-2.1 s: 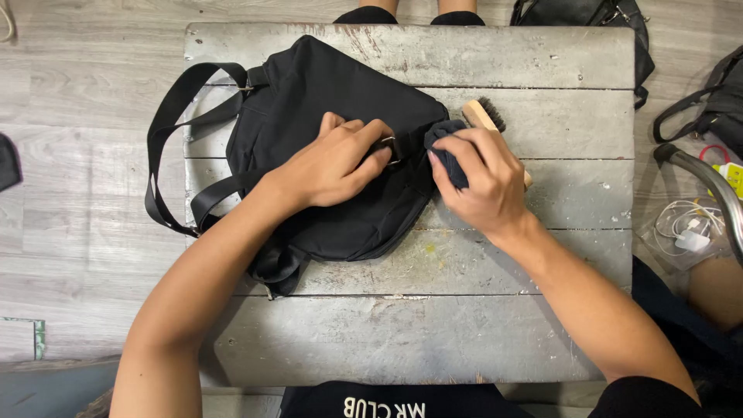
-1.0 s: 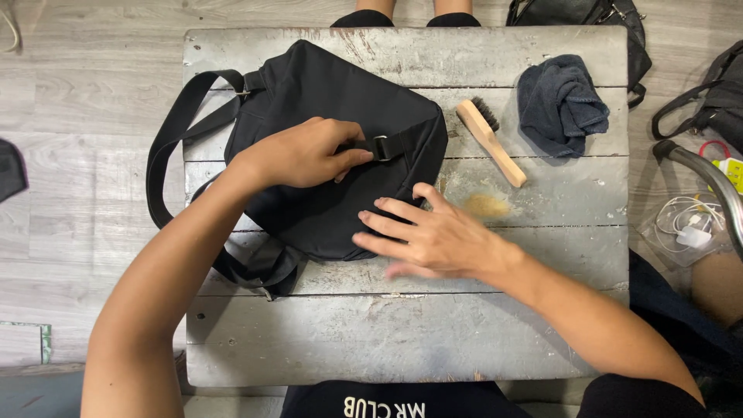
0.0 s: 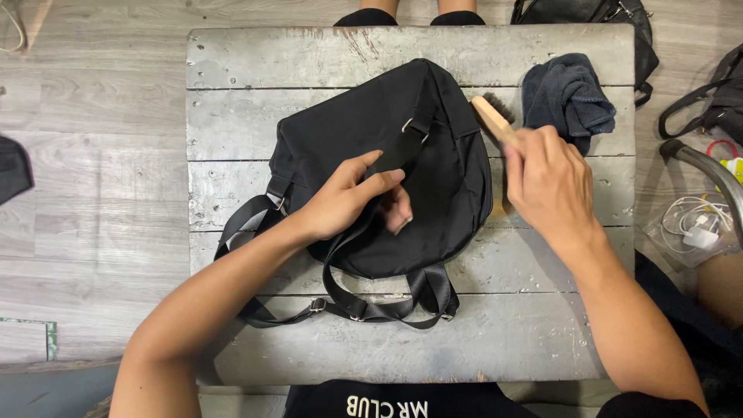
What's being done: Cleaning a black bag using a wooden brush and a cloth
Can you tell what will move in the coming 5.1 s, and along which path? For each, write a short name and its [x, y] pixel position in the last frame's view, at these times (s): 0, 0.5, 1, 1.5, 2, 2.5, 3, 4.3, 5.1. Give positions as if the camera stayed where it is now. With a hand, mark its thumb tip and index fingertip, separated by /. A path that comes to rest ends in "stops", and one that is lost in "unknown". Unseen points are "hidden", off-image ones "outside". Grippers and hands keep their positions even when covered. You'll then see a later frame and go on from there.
wooden brush: [504, 134] [451, 99] [420, 118] [416, 119] [424, 105] [416, 169] [433, 158] [420, 184] [451, 145]
left hand: [405, 174]/[409, 186] [397, 179]/[411, 202] [406, 200]/[415, 198] [394, 168]/[406, 168] [393, 192]/[408, 175] [391, 192]/[410, 171] [389, 193]/[411, 160] [393, 227]/[415, 159] [402, 205]/[425, 175]
right hand: [511, 149]/[518, 140] [428, 113]/[449, 120] [421, 124]/[438, 119] [427, 121]/[439, 121] [414, 137]/[440, 127] [430, 180]/[434, 169] [445, 172]/[463, 175] [432, 197]/[456, 200] [432, 178]/[466, 191]

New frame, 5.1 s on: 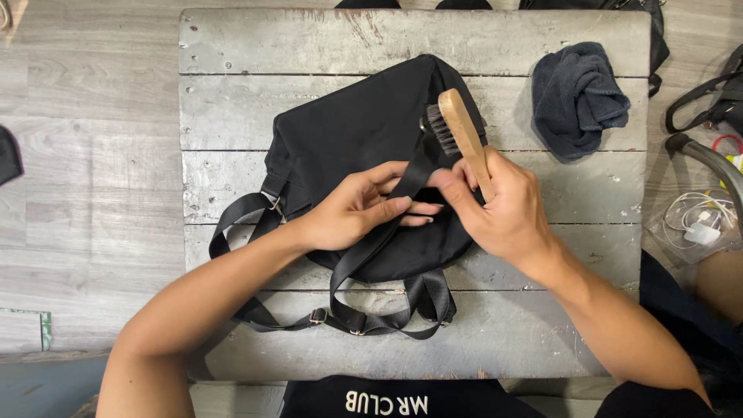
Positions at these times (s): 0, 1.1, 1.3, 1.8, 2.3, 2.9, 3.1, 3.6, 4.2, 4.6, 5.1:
wooden brush: [467, 142] [422, 220] [423, 220] [452, 181] [428, 200] [431, 205] [436, 193] [462, 157] [471, 164] [540, 127] [424, 211]
left hand: [407, 201]/[431, 170] [397, 218]/[428, 199] [389, 222]/[419, 187] [412, 219]/[432, 169] [414, 218]/[430, 171] [405, 225]/[421, 174] [410, 221]/[428, 165] [410, 220]/[427, 161] [425, 232]/[449, 205] [421, 213]/[452, 192] [399, 208]/[420, 189]
right hand: [439, 174]/[474, 188] [427, 230]/[455, 233] [428, 234]/[457, 237] [450, 198]/[486, 208] [438, 209]/[465, 214] [437, 221]/[462, 223] [443, 205]/[464, 212] [465, 176]/[495, 188] [437, 202]/[473, 212] [469, 173]/[519, 193] [433, 228]/[460, 232]

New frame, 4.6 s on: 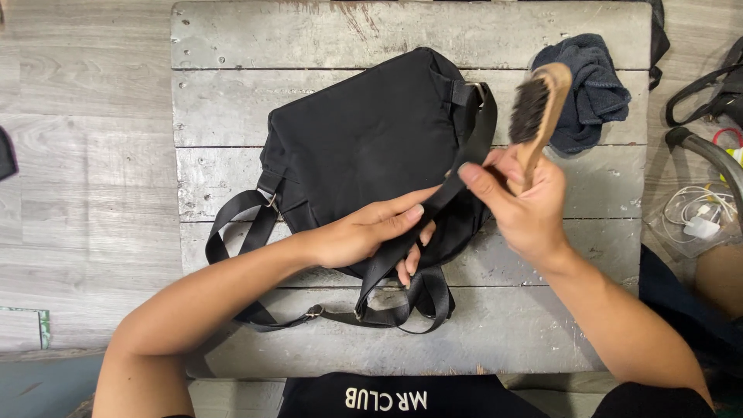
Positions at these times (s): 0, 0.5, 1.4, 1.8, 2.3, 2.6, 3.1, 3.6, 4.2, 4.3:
wooden brush: [539, 122] [422, 208] [437, 181] [476, 137] [560, 104] [509, 124] [449, 169] [456, 158] [442, 179] [426, 210]
left hand: [419, 210]/[450, 188] [396, 206]/[418, 185] [394, 191]/[419, 160] [398, 192]/[427, 171] [428, 241]/[424, 246] [432, 226]/[426, 223] [415, 217]/[440, 184] [398, 215]/[423, 165] [395, 210]/[419, 156] [395, 210]/[422, 153]
right hand: [467, 169]/[517, 189] [431, 225]/[459, 229] [442, 191]/[473, 204] [477, 158]/[507, 188] [493, 139]/[534, 160] [467, 147]/[510, 172] [452, 190]/[484, 198] [458, 180]/[493, 187] [449, 193]/[477, 201] [433, 221]/[462, 224]

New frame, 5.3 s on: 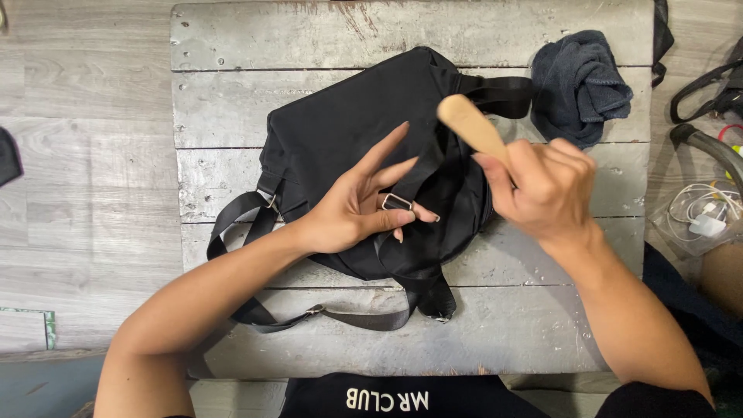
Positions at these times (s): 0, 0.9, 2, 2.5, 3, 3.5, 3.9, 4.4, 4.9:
black backpack: [374, 163] [372, 163] [370, 162] [370, 162] [365, 158] [364, 158] [359, 153] [365, 149] [365, 158]
wooden brush: [479, 134] [440, 184] [446, 169] [444, 205] [451, 241] [452, 246] [474, 169] [524, 159] [491, 137]
left hand: [411, 220]/[406, 125] [415, 200]/[425, 195] [412, 201]/[425, 172] [401, 181]/[418, 151] [393, 174]/[401, 156] [392, 171]/[401, 156] [387, 160]/[394, 146] [449, 329]/[470, 290] [394, 178]/[398, 82]
right hand: [483, 161]/[514, 175] [443, 207]/[479, 204] [447, 189]/[476, 175] [446, 215]/[483, 214] [456, 251]/[491, 246] [457, 258]/[495, 250] [488, 180]/[495, 188] [530, 179]/[568, 202] [505, 161]/[505, 163]

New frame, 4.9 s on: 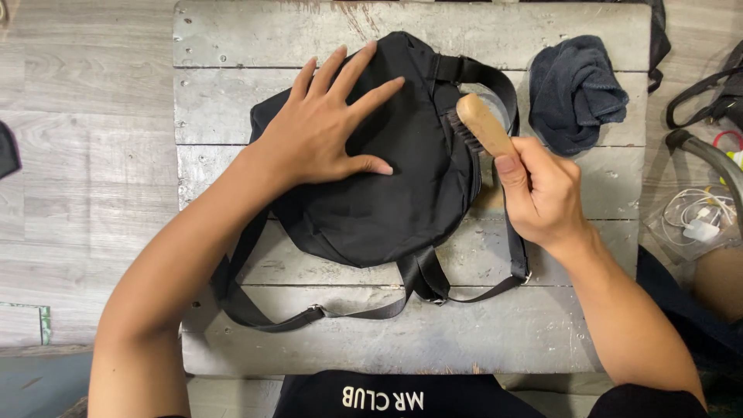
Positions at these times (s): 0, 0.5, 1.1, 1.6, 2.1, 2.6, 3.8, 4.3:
black backpack: [367, 153] [372, 154] [376, 182] [381, 197] [384, 197] [387, 199] [394, 200] [380, 183]
wooden brush: [492, 135] [482, 145] [401, 220] [414, 148] [391, 197] [367, 219] [385, 228] [410, 205]
left hand: [395, 174]/[401, 78] [346, 101]/[305, 68] [347, 98]/[349, 55] [353, 99]/[365, 76] [361, 99]/[370, 80] [360, 99]/[373, 85] [376, 108]/[379, 84] [359, 92]/[354, 64]
right hand: [506, 159]/[505, 161] [492, 168]/[497, 136] [412, 230]/[386, 201] [423, 160]/[413, 128] [411, 200]/[387, 178] [394, 220]/[355, 202] [405, 236]/[370, 216] [433, 204]/[399, 187]

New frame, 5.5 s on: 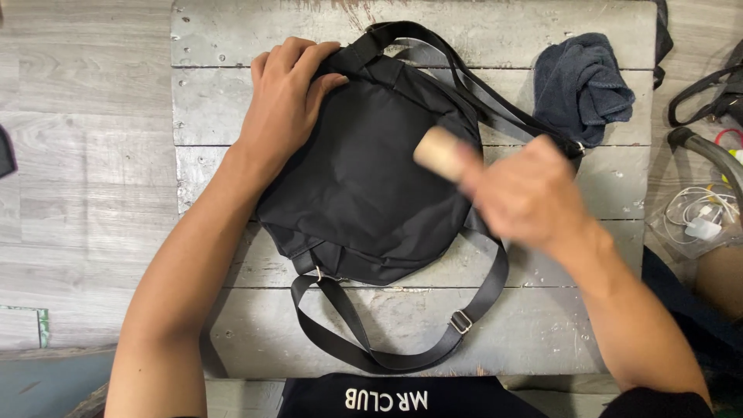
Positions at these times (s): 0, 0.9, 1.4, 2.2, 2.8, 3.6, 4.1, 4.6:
black backpack: [367, 170] [357, 159] [362, 152] [364, 152] [360, 152] [374, 169] [373, 170] [369, 163]
wooden brush: [457, 165] [475, 141] [403, 241] [464, 144] [432, 157] [383, 258] [443, 169] [430, 205]
left hand: [341, 76]/[336, 46] [319, 64]/[318, 38] [305, 57]/[305, 37] [278, 139]/[236, 164] [359, 104]/[343, 64] [372, 122]/[325, 60] [371, 123]/[321, 64] [361, 110]/[317, 48]
right hand: [476, 173]/[485, 197] [486, 153]/[477, 133] [416, 249]/[395, 228] [474, 162]/[464, 134] [443, 163]/[435, 137] [406, 258]/[367, 249] [455, 176]/[455, 163] [447, 209]/[438, 204]

